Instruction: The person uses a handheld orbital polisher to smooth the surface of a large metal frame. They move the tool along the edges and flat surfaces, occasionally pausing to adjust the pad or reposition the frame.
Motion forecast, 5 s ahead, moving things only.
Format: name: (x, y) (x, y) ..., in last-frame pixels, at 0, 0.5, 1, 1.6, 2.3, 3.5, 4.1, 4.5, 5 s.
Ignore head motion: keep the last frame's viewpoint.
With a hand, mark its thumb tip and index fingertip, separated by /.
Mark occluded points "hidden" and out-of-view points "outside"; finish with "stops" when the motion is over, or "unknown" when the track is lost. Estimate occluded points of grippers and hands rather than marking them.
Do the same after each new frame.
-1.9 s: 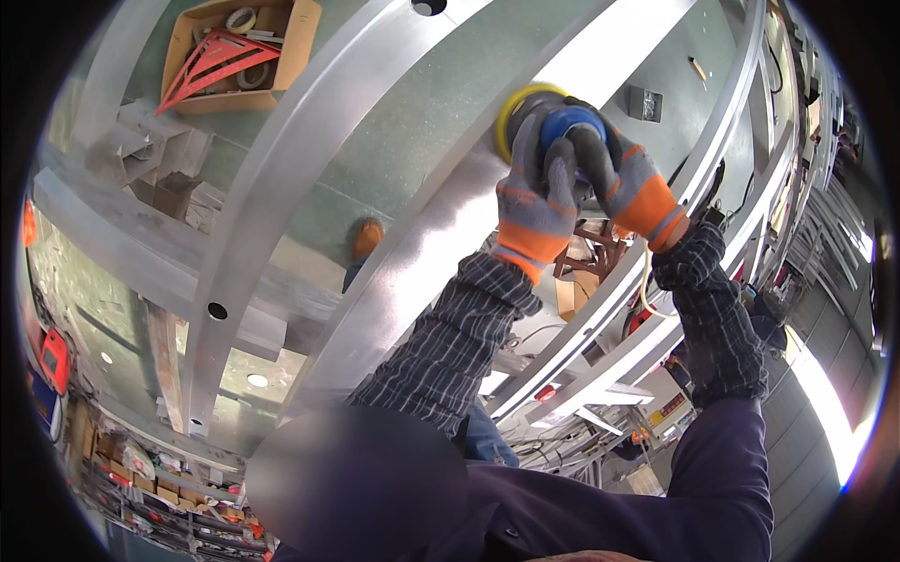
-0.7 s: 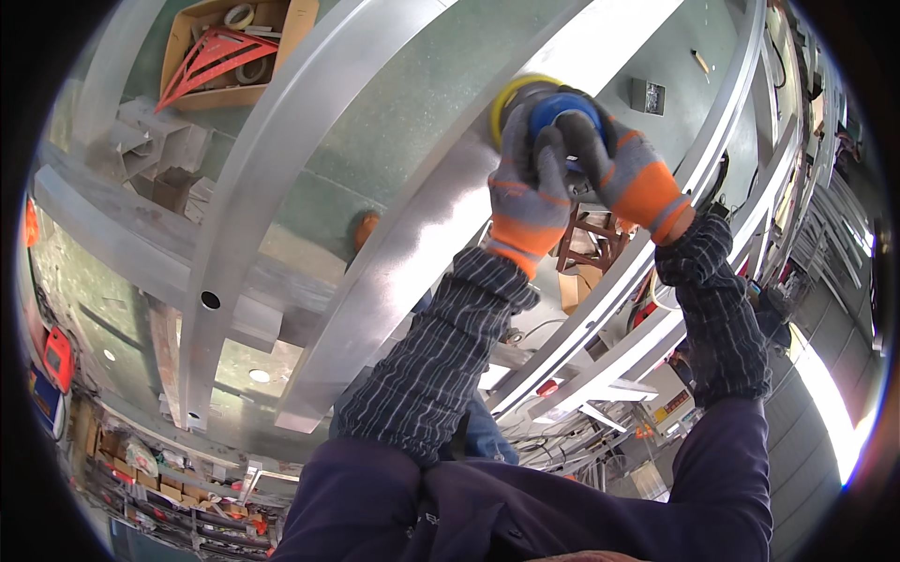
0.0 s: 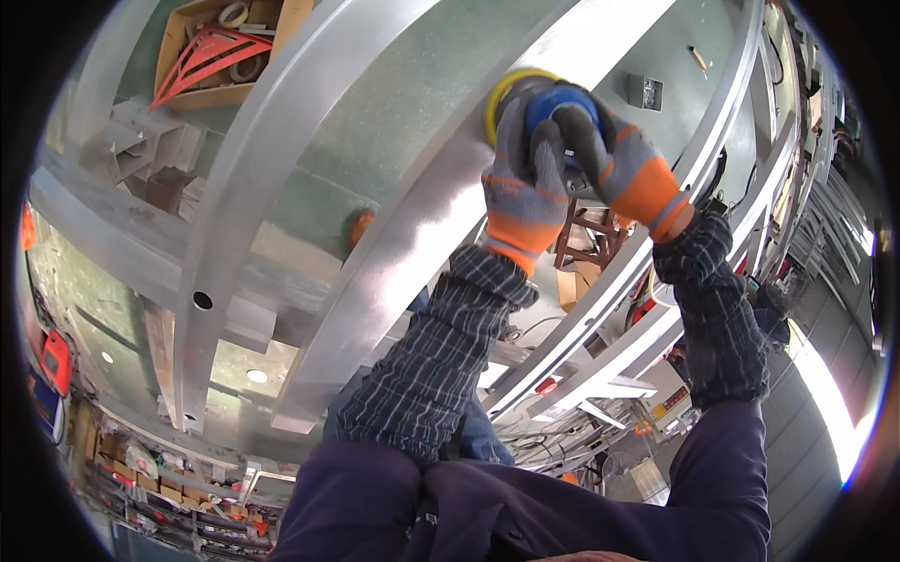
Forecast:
blue and yellow orbital polisher: (543, 112) (526, 118) (543, 113) (523, 125) (505, 146) (490, 160) (495, 152) (473, 173) (529, 159)
left hand: (554, 136)/(524, 102) (532, 137)/(512, 106) (548, 132)/(527, 99) (533, 142)/(504, 107) (514, 168)/(485, 133) (501, 183)/(472, 144) (513, 181)/(471, 142) (464, 199)/(438, 167) (530, 176)/(510, 142)
right hand: (560, 135)/(565, 106) (544, 138)/(560, 108) (556, 132)/(570, 117) (536, 150)/(552, 111) (517, 174)/(535, 148) (504, 185)/(529, 152) (501, 202)/(525, 165) (480, 211)/(512, 176) (537, 182)/(551, 153)

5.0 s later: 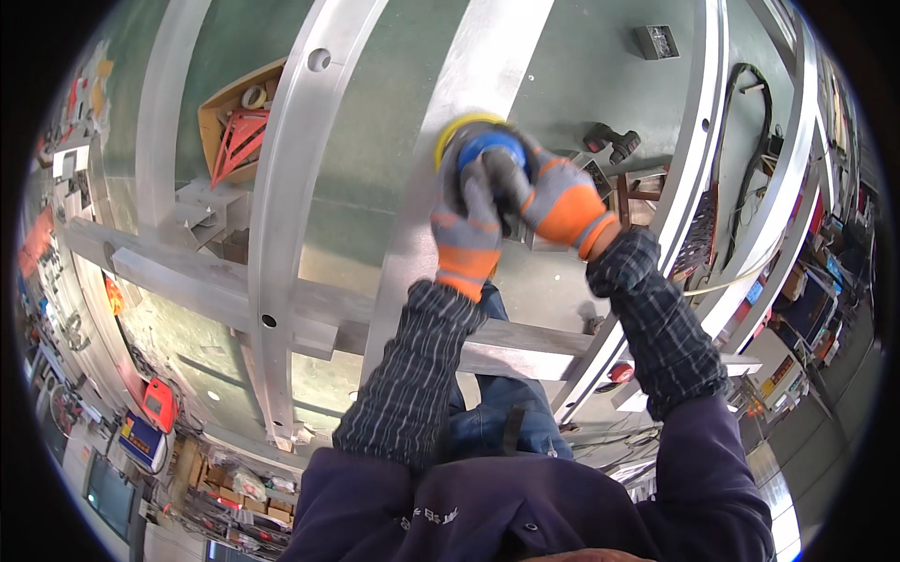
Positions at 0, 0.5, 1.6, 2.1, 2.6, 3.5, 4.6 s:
blue and yellow orbital polisher: (484, 152) (524, 129) (514, 187) (500, 112) (504, 149) (515, 125) (524, 61)
left hand: (476, 168)/(462, 144) (519, 135)/(514, 127) (510, 220)/(481, 188) (491, 128)/(473, 112) (500, 146)/(484, 140) (510, 131)/(494, 125) (521, 62)/(502, 62)
right hand: (494, 170)/(519, 138) (527, 145)/(549, 127) (534, 211)/(534, 152) (516, 130)/(529, 103) (515, 164)/(534, 136) (526, 146)/(542, 114) (533, 79)/(547, 71)

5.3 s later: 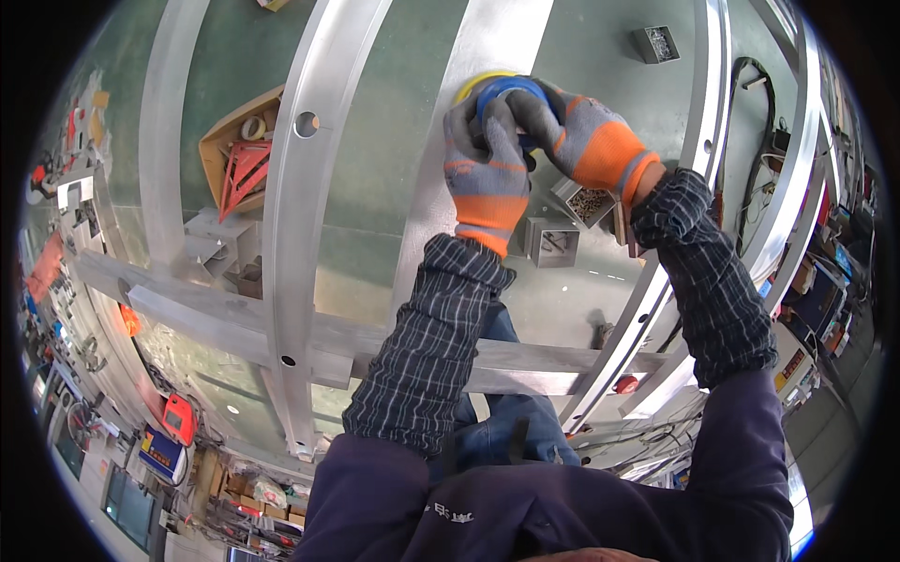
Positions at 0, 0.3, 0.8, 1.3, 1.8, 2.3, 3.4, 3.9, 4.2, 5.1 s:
blue and yellow orbital polisher: (503, 105) (521, 96) (518, 114) (521, 96) (490, 85) (427, 310) (499, 83) (500, 106) (472, 127) (506, 98)
left hand: (501, 109)/(488, 107) (516, 96)/(503, 93) (517, 107)/(499, 100) (521, 104)/(504, 95) (474, 90)/(462, 80) (412, 324)/(398, 304) (469, 25)/(449, 26) (459, 64)/(434, 77) (438, 111)/(435, 89) (468, 36)/(462, 30)
right hand: (519, 117)/(537, 114) (531, 100)/(546, 99) (539, 116)/(551, 98) (537, 123)/(546, 103) (506, 112)/(491, 81) (436, 339)/(443, 276) (514, 59)/(515, 40) (515, 78)/(515, 70) (484, 117)/(489, 100) (520, 68)/(522, 43)

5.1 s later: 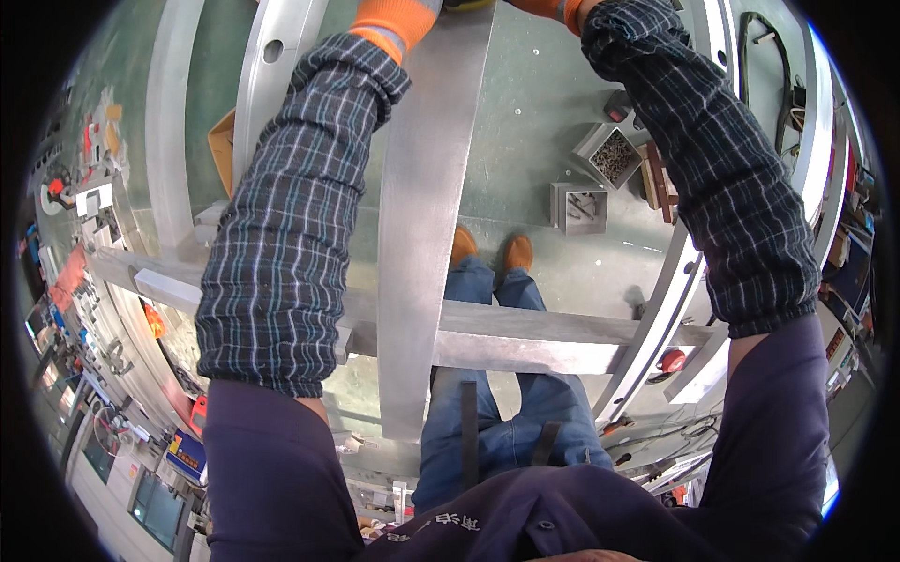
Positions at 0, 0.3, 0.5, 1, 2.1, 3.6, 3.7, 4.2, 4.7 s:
blue and yellow orbital polisher: (468, 4) (456, 11) (454, 25) (466, 22) (441, 149) (494, 77) (496, 86) (489, 71) (487, 105)
left hand: outside outside outside outside (438, 174)/(427, 150) (393, 193)/(391, 190) stops
right hand: outside outside outside outside (458, 194)/(433, 121) (529, 102)/(487, 40) (533, 103)/(489, 41) (529, 101)/(488, 42) (531, 117)/(485, 58)

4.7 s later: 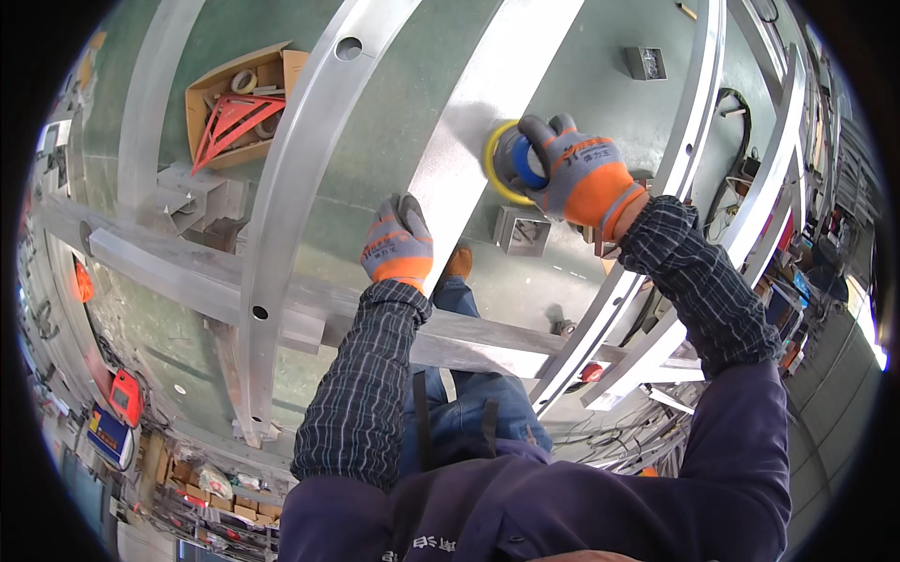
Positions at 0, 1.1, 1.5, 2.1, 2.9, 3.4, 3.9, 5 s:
blue and yellow orbital polisher: (517, 160) (629, 289) (622, 342) (605, 418) (640, 422) (637, 471) (627, 473) (610, 408)
left hand: (411, 201)/(395, 198) (332, 156)/(348, 147) outside outside outside (643, 520)/(656, 492) (640, 518)/(651, 488) (340, 364)/(308, 360)
right hand: (548, 180)/(528, 122) (641, 289)/(629, 259) (620, 371)/(594, 355) (650, 423)/(617, 405) (677, 425)/(643, 408) (658, 428)/(615, 433) (649, 430)/(623, 425) (628, 413)/(592, 395)

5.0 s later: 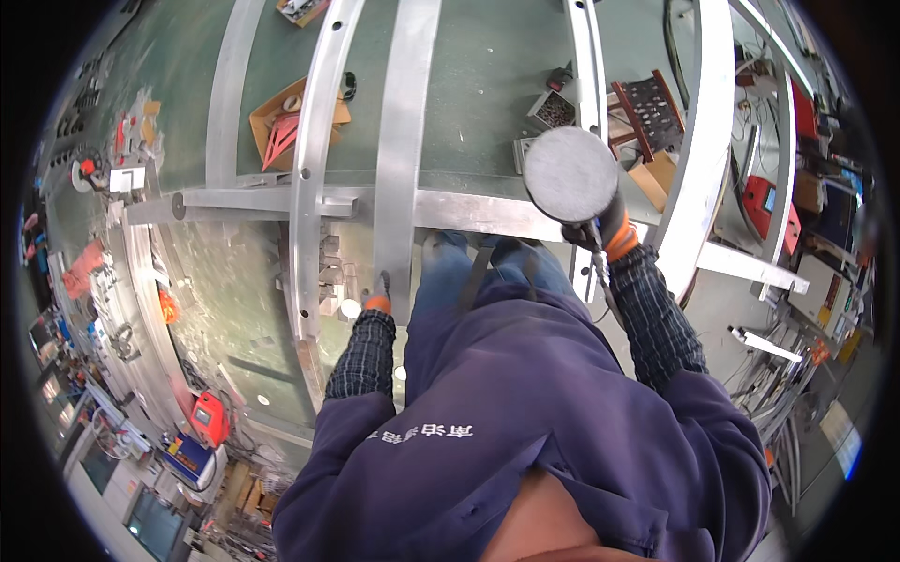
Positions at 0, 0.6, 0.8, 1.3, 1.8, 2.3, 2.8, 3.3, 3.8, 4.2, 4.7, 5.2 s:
blue and yellow orbital polisher: (571, 176) (515, 214) (436, 202) (385, 174) (373, 141) (404, 105) (398, 125) (399, 142) (393, 147) (395, 145) (399, 163) (391, 151)
left hand: (375, 275)/(354, 289) (357, 295)/(378, 302) (351, 299)/(360, 308) (349, 243)/(356, 251) stops
right hand: (587, 168)/(550, 174) (527, 191)/(523, 197) (430, 210)/(450, 174) (391, 185)/(384, 155) (385, 146)/(373, 121) (414, 115)/(396, 88) (408, 129)/(389, 103) (414, 145)/(391, 121) (407, 156)/(388, 132) (411, 159)/(388, 133) (415, 168)/(393, 148) (405, 161)/(385, 135)

